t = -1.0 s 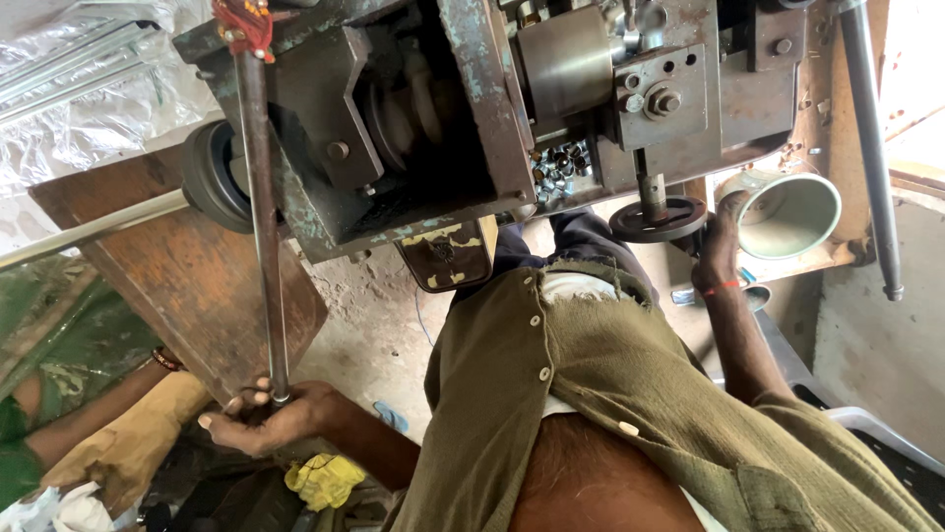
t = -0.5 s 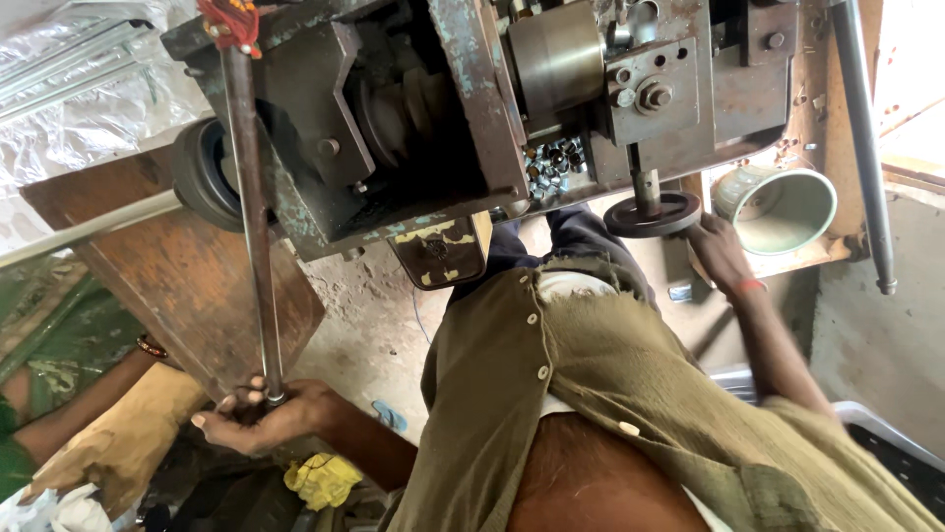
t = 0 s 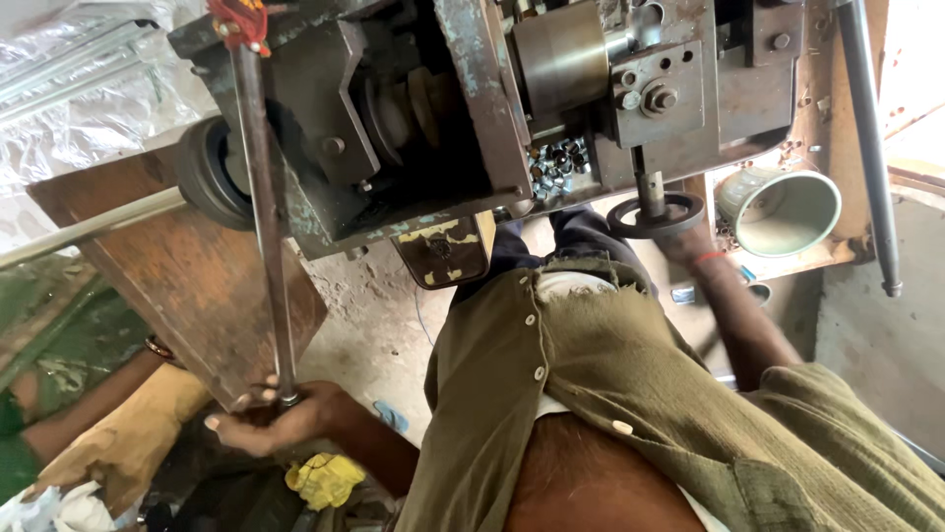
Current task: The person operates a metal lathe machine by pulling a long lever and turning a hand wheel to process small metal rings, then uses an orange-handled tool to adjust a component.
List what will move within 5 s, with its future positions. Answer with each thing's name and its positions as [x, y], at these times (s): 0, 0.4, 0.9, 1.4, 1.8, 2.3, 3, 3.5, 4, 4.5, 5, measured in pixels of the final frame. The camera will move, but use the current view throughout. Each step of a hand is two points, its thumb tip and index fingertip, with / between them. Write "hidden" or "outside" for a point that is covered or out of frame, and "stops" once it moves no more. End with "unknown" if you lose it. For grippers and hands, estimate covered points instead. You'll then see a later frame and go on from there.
left hand: [243, 412]/[211, 415] [213, 425]/[219, 411] [198, 429]/[232, 408] [195, 429]/[228, 408] [199, 426]/[229, 406] [242, 409]/[220, 416] [199, 426]/[218, 412] [193, 427]/[228, 407] [195, 428]/[227, 408] [193, 420]/[228, 405] [200, 423]/[233, 402]
right hand: [640, 231]/[642, 221] [656, 225]/[651, 215] [735, 196]/[689, 210] [737, 187]/[675, 205] [616, 225]/[613, 236] [631, 226]/[630, 226] [627, 239]/[624, 245] [733, 194]/[686, 219] [727, 195]/[675, 203] [681, 227]/[669, 232] [632, 223]/[635, 223]

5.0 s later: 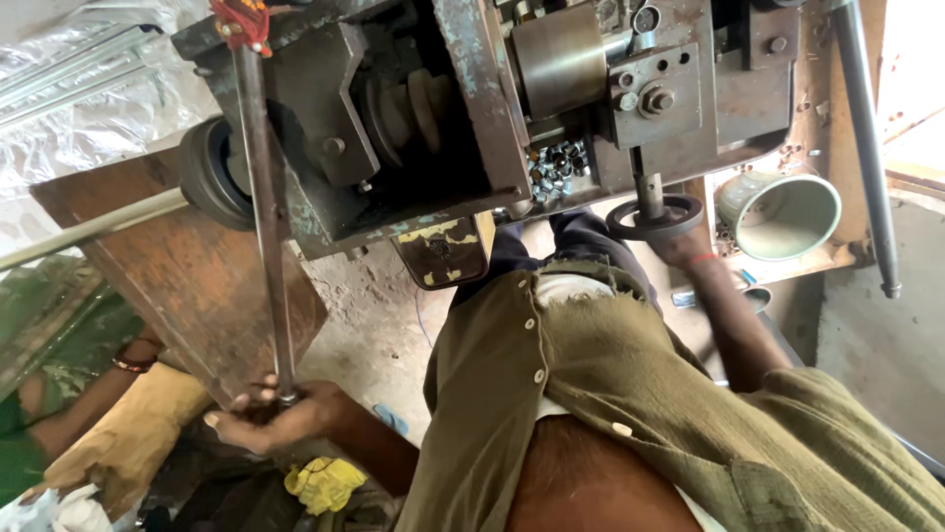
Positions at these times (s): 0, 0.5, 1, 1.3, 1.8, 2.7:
right hand: [631, 224]/[634, 224] [623, 236]/[619, 245] [732, 194]/[685, 223] [734, 190]/[683, 216] [624, 226]/[623, 229] [656, 239]/[651, 226]

